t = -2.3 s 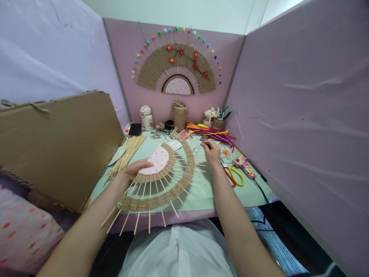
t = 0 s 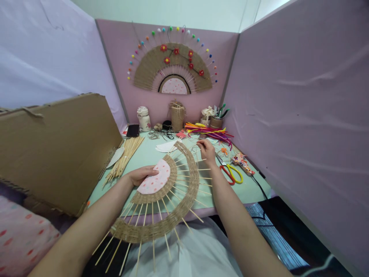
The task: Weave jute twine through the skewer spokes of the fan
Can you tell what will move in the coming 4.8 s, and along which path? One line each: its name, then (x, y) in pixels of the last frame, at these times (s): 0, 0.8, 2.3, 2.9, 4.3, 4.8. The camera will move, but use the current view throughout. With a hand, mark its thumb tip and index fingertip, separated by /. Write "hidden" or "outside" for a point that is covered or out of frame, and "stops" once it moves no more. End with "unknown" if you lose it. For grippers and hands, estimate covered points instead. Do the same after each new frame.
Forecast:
woven skewer fan with pink dotted center: (166, 189) (168, 192) (171, 195) (173, 195) (177, 197) (179, 199)
jute twine strand: (196, 147) (192, 148) (189, 143) (195, 145) (199, 148) (201, 148)
left hand: (159, 174)/(164, 172) (159, 176)/(165, 174) (178, 145)/(178, 146) (181, 147)/(184, 143) (188, 150)/(189, 147) (192, 151)/(193, 148)
right hand: (198, 143)/(197, 144) (191, 146)/(192, 149) (183, 139)/(183, 139) (183, 136)/(187, 137) (186, 138)/(187, 138) (181, 138)/(179, 136)

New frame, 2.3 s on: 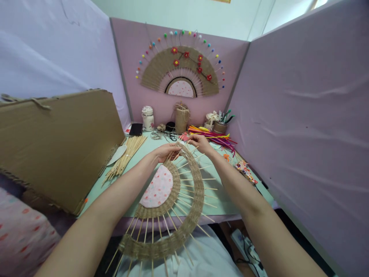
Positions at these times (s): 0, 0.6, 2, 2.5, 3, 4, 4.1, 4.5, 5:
woven skewer fan with pink dotted center: (171, 199) (173, 199) (178, 202) (180, 204) (180, 204) (175, 204) stops
jute twine strand: (193, 146) (199, 149) (203, 152) (205, 153) (205, 153) (192, 147) (192, 148) (192, 149) (197, 149)
left hand: (182, 148)/(182, 149) (185, 150)/(187, 146) (192, 154)/(193, 150) (196, 155)/(198, 152) (193, 157)/(194, 146) (188, 152)/(186, 145) (187, 148)/(185, 144) (185, 144)/(183, 145) (186, 145)/(185, 144)
right hand: (187, 141)/(187, 142) (187, 139)/(191, 140) (190, 141)/(191, 141) (185, 141)/(183, 139) (187, 146)/(187, 143) (190, 149)/(189, 148) (190, 151)/(188, 149) (191, 150)/(191, 149) (198, 145)/(198, 150)

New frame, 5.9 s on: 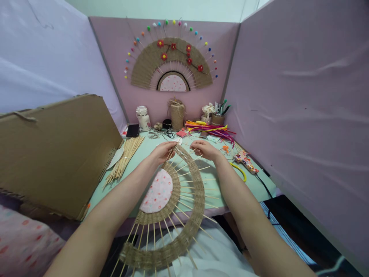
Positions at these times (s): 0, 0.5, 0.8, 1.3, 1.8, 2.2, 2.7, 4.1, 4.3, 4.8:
woven skewer fan with pink dotted center: (171, 204) (171, 203) (171, 204) (166, 194) (166, 193) (164, 189) (162, 183) (164, 179) stops
left hand: (176, 144)/(177, 143) (174, 142)/(177, 139) (168, 168)/(174, 164) (163, 163)/(163, 161) (163, 164)/(163, 161) (159, 161)/(160, 158) (155, 158)/(157, 155) (153, 156)/(152, 154) stops
right hand: (192, 145)/(192, 148) (190, 151)/(186, 150) (190, 152)/(186, 151) (188, 149)/(184, 150) (190, 147)/(187, 147) (188, 148)/(186, 146) (184, 153)/(182, 151) (189, 145)/(187, 145) stops

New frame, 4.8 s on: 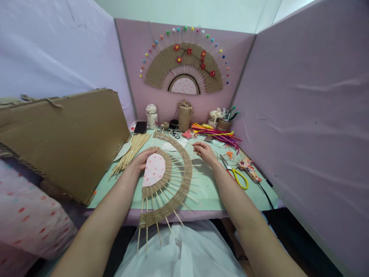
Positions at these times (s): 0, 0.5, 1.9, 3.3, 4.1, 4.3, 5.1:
woven skewer fan with pink dotted center: (168, 175) (168, 173) (168, 170) (170, 167) (170, 165) (168, 162) (161, 150)
jute twine strand: (194, 148) (192, 151) (193, 150) (191, 155) (192, 153) (193, 150) (199, 150)
left hand: (159, 151)/(158, 149) (156, 150)/(157, 147) (156, 149)/(155, 146) (154, 148)/(156, 149) (158, 155)/(161, 153) (156, 153)/(160, 150) (145, 144)/(148, 139)
right hand: (195, 147)/(193, 146) (195, 142)/(190, 151) (194, 147)/(193, 150) (189, 153)/(191, 156) (190, 150)/(191, 154) (193, 144)/(191, 149) (201, 145)/(200, 147)

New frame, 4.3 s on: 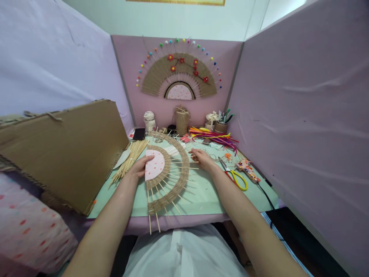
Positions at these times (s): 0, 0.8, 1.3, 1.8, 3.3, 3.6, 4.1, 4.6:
woven skewer fan with pink dotted center: (167, 167) (159, 156) (163, 159) (164, 159) (163, 157) stops
left hand: (154, 159)/(158, 156) (144, 151)/(146, 146) (149, 152)/(152, 148) (150, 153)/(152, 148) (148, 152)/(151, 148) (147, 151)/(149, 148) (147, 151)/(146, 146) (146, 150)/(145, 146)
right hand: (191, 148)/(189, 153) (199, 148)/(198, 151) (197, 145)/(194, 138) (191, 150)/(187, 149) (189, 154)/(186, 154) (190, 153)/(188, 152) (192, 151)/(193, 152) (193, 152)/(192, 151)

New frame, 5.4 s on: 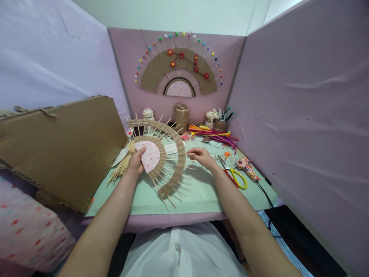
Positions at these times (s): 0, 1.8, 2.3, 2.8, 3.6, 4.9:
woven skewer fan with pink dotted center: (163, 154) (164, 139) (163, 129) (167, 137) (167, 135) (159, 130)
left hand: (147, 149)/(148, 145) (151, 141)/(153, 137) (150, 132)/(153, 128) (154, 138)/(156, 134) (153, 136)/(155, 133) (145, 135)/(144, 131)
right hand: (189, 156)/(187, 154) (193, 153)/(192, 153) (200, 155)/(198, 157) (191, 162)/(195, 146) (190, 155)/(189, 152) (194, 154)/(195, 154)

